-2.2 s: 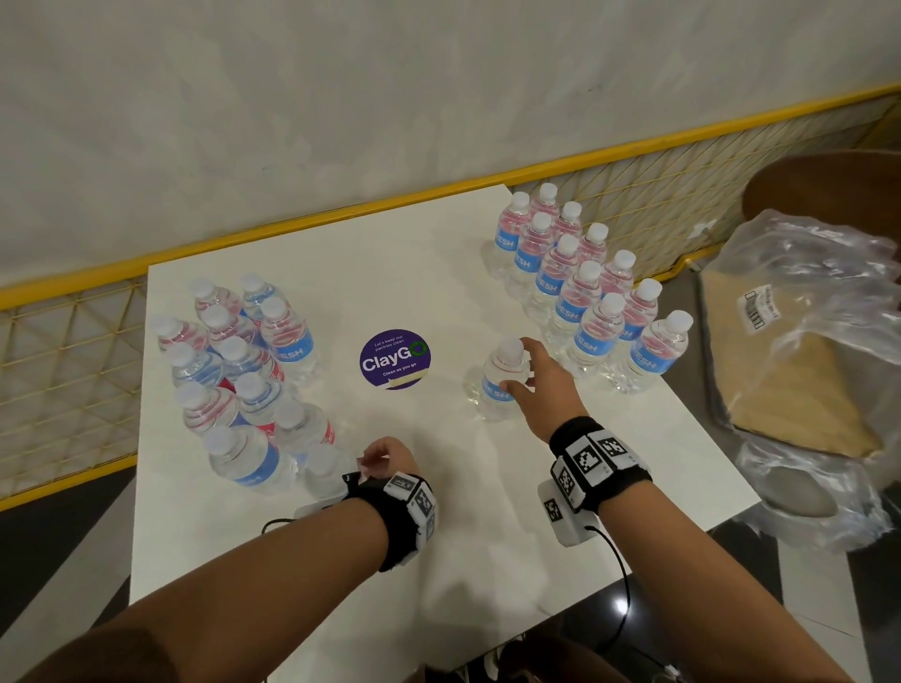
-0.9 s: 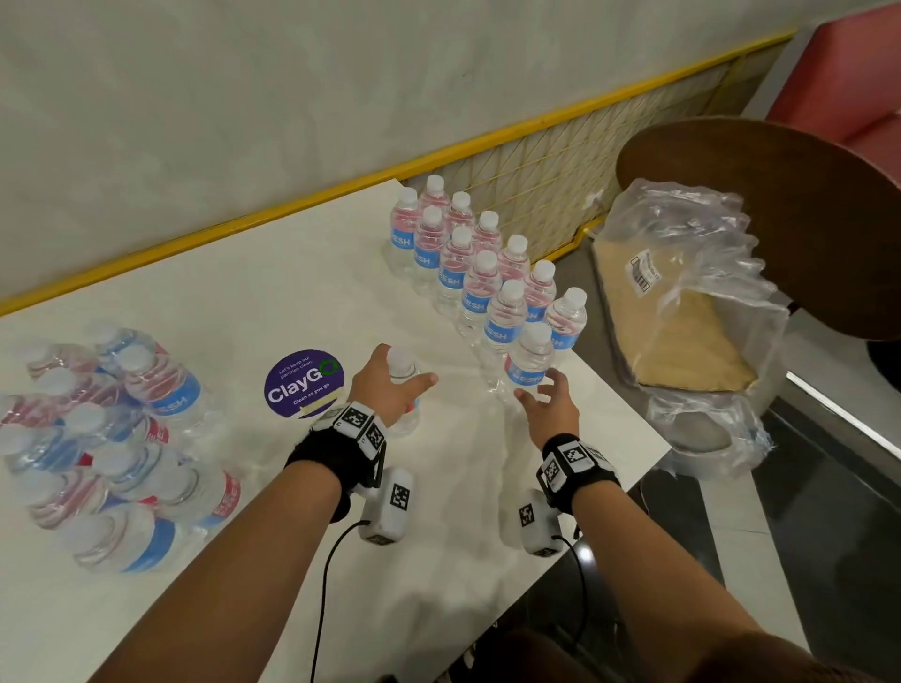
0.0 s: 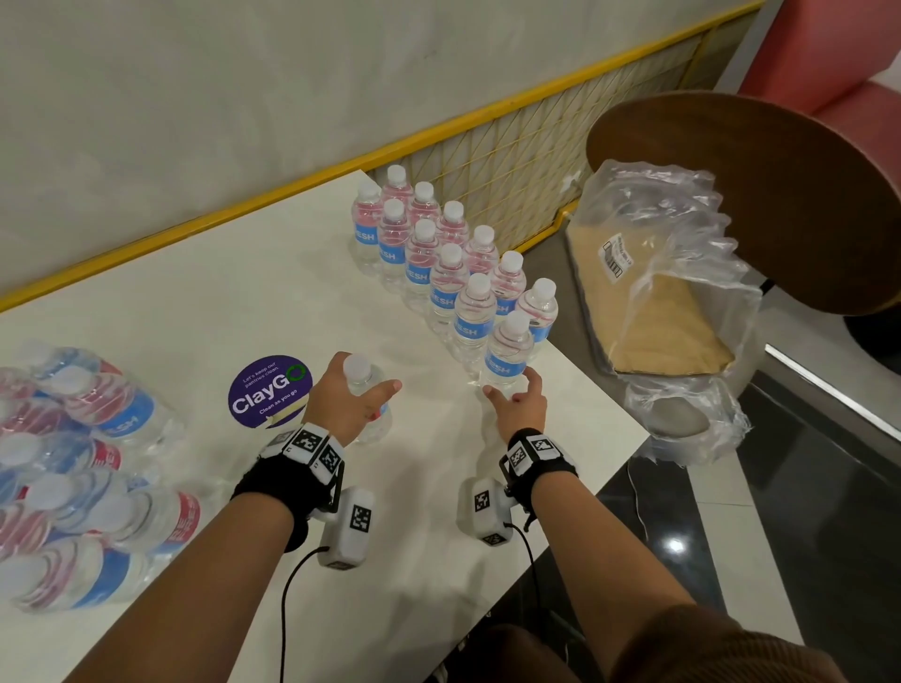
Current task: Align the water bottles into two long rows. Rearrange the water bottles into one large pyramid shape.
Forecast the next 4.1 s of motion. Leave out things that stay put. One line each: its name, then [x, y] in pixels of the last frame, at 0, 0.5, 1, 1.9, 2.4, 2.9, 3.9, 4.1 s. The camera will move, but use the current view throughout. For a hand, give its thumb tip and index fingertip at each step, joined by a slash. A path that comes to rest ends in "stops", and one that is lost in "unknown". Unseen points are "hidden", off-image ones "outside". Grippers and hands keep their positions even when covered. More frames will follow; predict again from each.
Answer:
small clear water bottle: [505, 355] [502, 343] [497, 337] stops
small clear water bottle: [366, 399] [366, 397] [349, 357] [334, 238] [337, 238] [337, 236] [336, 244] [336, 244]
small clear water bottle: [158, 518] [158, 518] [158, 518] [158, 518] [158, 518] [158, 518] [158, 518] [187, 501]
small clear water bottle: [87, 497] [87, 497] [87, 497] [87, 497] [87, 497] [87, 497] [87, 497] [110, 488]
left hand: [396, 378]/[365, 365] [398, 380]/[366, 366] [374, 367]/[349, 348] [348, 214]/[318, 207] [349, 231]/[329, 210] [347, 233]/[331, 206] [298, 314]/[275, 295] [173, 342]/[159, 326]
right hand: [488, 384]/[521, 368] [486, 372]/[516, 361] [489, 388]/[515, 387] [496, 381]/[512, 378] [496, 380]/[510, 377] [495, 381]/[511, 375] [418, 438]/[426, 425] [283, 492]/[278, 454]

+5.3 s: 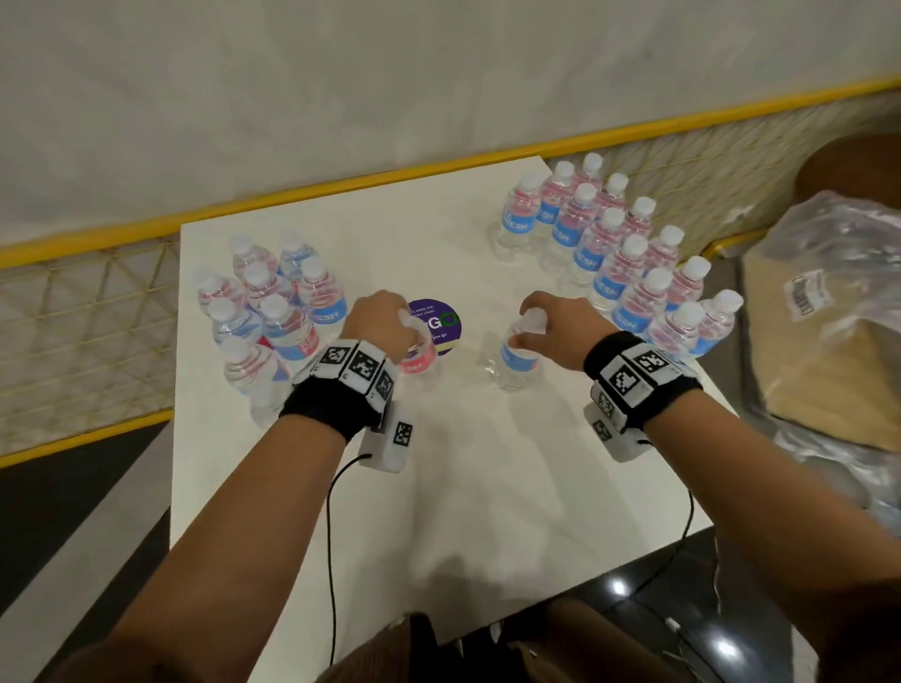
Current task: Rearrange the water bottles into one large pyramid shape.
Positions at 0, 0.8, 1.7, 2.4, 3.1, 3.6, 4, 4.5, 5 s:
small clear water bottle: [518, 352] [540, 248] [539, 232] stops
small clear water bottle: [415, 349] [476, 313] [470, 317] [531, 308] [564, 286] [562, 277] [559, 264] [560, 255] [564, 253]
small clear water bottle: [324, 299] [324, 299] [324, 299] [340, 288] [458, 307] [465, 304] [465, 302] [458, 303] [454, 305]
small clear water bottle: [297, 260] [297, 260] [297, 260] [297, 260] [297, 260] [297, 260] [297, 260] [297, 260] [360, 276]
left hand: [412, 326]/[405, 323] [497, 298]/[481, 292] [491, 317]/[467, 289] [330, 265]/[317, 263] [455, 289]/[442, 276] [481, 297]/[470, 281] [483, 298]/[471, 281] [482, 307]/[467, 274] [315, 254]/[310, 242]
right hand: [515, 339]/[525, 316] [549, 218]/[545, 214] [476, 244]/[484, 224] [533, 303]/[533, 281] [574, 267]/[567, 257] [582, 250]/[569, 237] [575, 231]/[579, 226] [577, 232]/[578, 216] [455, 305]/[458, 284]

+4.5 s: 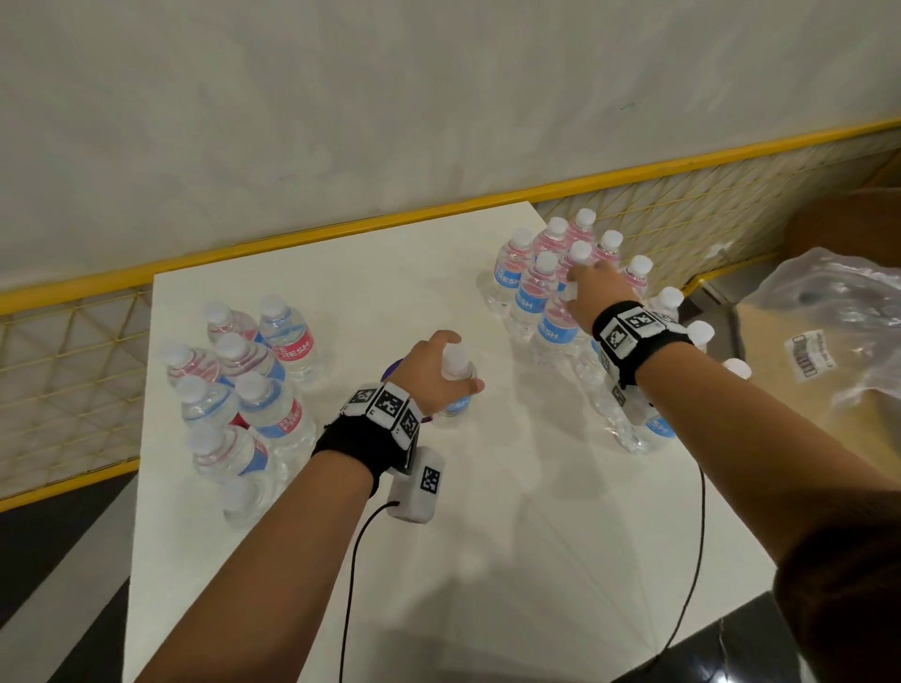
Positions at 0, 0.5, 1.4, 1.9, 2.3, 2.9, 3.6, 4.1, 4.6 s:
small clear water bottle: [455, 383] [452, 390] [578, 368] [587, 357] [590, 357] stops
small clear water bottle: [289, 338] [365, 354] [477, 378] [477, 377] [471, 380] [518, 391] [602, 404] [608, 398] [608, 397]
small clear water bottle: [273, 410] [273, 410] [273, 410] [273, 410] [273, 410] [370, 411] [485, 413] [497, 417] [496, 417]
left hand: [479, 379]/[461, 341] [298, 320]/[292, 305] [492, 359]/[484, 346] [491, 358]/[482, 345] [420, 351]/[390, 307] [280, 378]/[277, 361] [476, 384]/[482, 377] [518, 405]/[503, 381] [516, 404]/[502, 382]
right hand: [575, 295]/[575, 277] [450, 379]/[452, 353] [587, 351]/[597, 333] [599, 327]/[606, 316] [518, 336]/[526, 296] [525, 370]/[521, 350] [616, 383]/[625, 372] [628, 364]/[626, 362] [631, 365]/[627, 357]

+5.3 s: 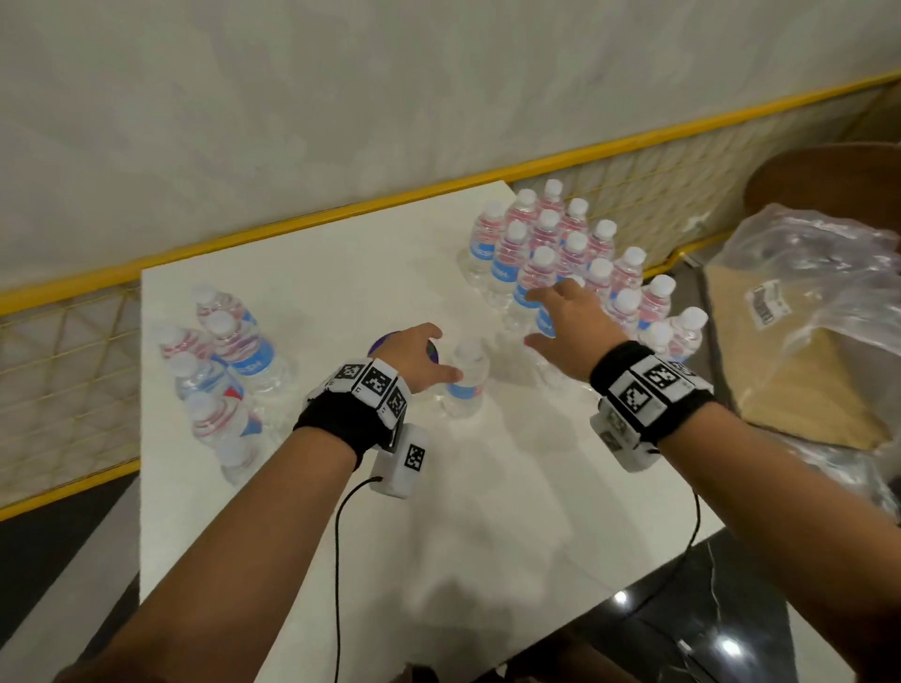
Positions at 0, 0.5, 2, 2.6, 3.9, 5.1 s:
small clear water bottle: [466, 376] [466, 381] [606, 386] [606, 382] [598, 376] [598, 376]
small clear water bottle: [245, 351] hidden [484, 368] [487, 371] [456, 251] [457, 254]
left hand: [459, 373]/[438, 338] [263, 337]/[222, 310] [507, 367]/[488, 341] [505, 365]/[488, 341] [464, 258]/[449, 228] [226, 323]/[206, 308]
right hand: [528, 335]/[530, 290] [476, 365]/[466, 344] [627, 370]/[618, 340] [576, 402]/[608, 403] [588, 416]/[599, 408] [581, 452]/[583, 448]

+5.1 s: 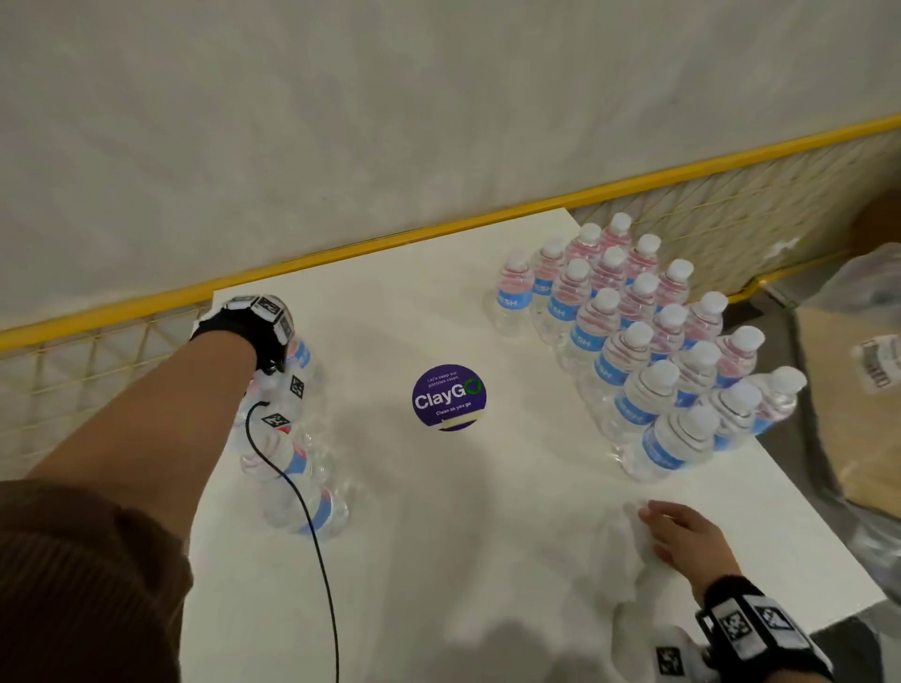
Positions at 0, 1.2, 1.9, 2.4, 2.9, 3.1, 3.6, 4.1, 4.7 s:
small clear water bottle: [291, 352] [561, 386] [540, 324] [536, 311] [533, 308] stops
small clear water bottle: [307, 504] [307, 504] [307, 504] [307, 504] [307, 504] [307, 504] [291, 510] [394, 471] [540, 414]
small clear water bottle: [252, 378] [252, 378] [252, 378] [252, 378] [252, 378] [255, 381] [261, 389] [316, 370] [457, 403]
left hand: [282, 354]/[265, 338] [523, 281]/[521, 243] [501, 273]/[522, 241] [493, 272]/[514, 242] [481, 278]/[495, 244] [405, 289]/[400, 272] [258, 394]/[259, 355] [313, 343]/[315, 331] [476, 374]/[478, 361]
right hand: [642, 517]/[644, 512] [564, 372]/[562, 346] [545, 302]/[538, 280] [535, 283]/[551, 274] [540, 290]/[541, 273] [490, 318]/[483, 285] [289, 531]/[261, 479] [382, 462]/[377, 439] [548, 402]/[541, 376]

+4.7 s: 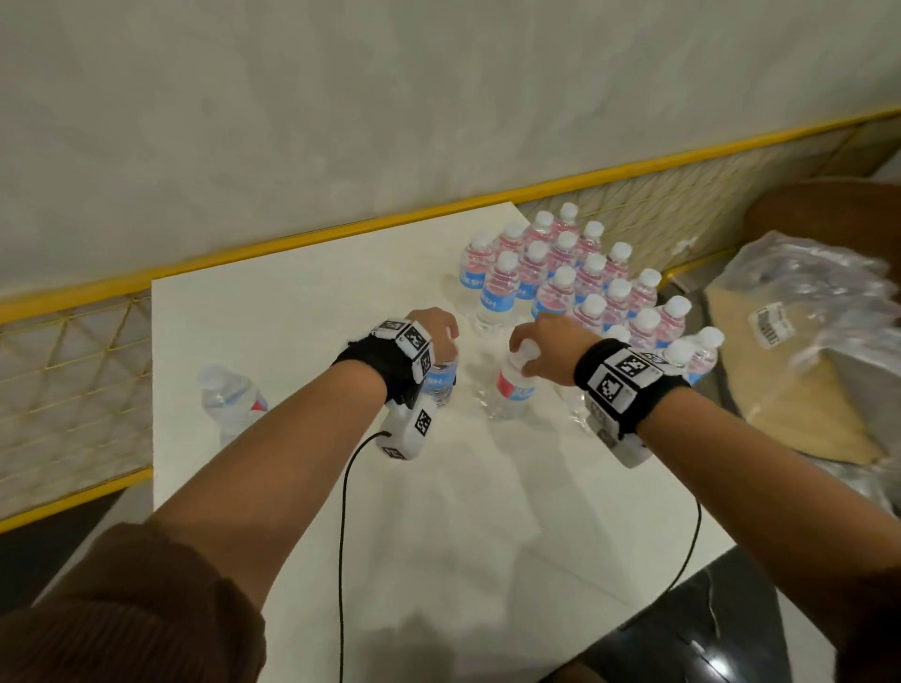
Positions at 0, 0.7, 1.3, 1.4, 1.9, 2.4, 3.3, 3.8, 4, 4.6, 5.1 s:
small clear water bottle: [515, 379] [516, 346] [521, 319] stops
small clear water bottle: [438, 375] [437, 376] [437, 372] [438, 371] [428, 365] [438, 374] [550, 375] [551, 347] [546, 344] stops
small clear water bottle: [234, 400] [234, 400] [234, 400] [234, 400] [234, 400] [232, 401] [434, 390] [449, 391] [448, 391] [447, 393] [438, 393]
left hand: [454, 346]/[453, 336] [446, 368]/[446, 341] [444, 366]/[446, 340] [444, 367]/[445, 340] [376, 320]/[377, 294] [225, 389]/[241, 361] [441, 357]/[435, 354] [466, 361]/[456, 362] [464, 361]/[455, 361] [468, 361]/[455, 357] [287, 360]/[268, 347]
right hand: [524, 366]/[514, 344] [525, 320]/[519, 304] [538, 286]/[520, 281] [535, 286]/[518, 280] [432, 358]/[420, 329] [441, 355]/[438, 337] [558, 352]/[558, 331] [561, 322]/[564, 320] [557, 321]/[559, 316] [562, 321]/[548, 307] [436, 388]/[427, 352]

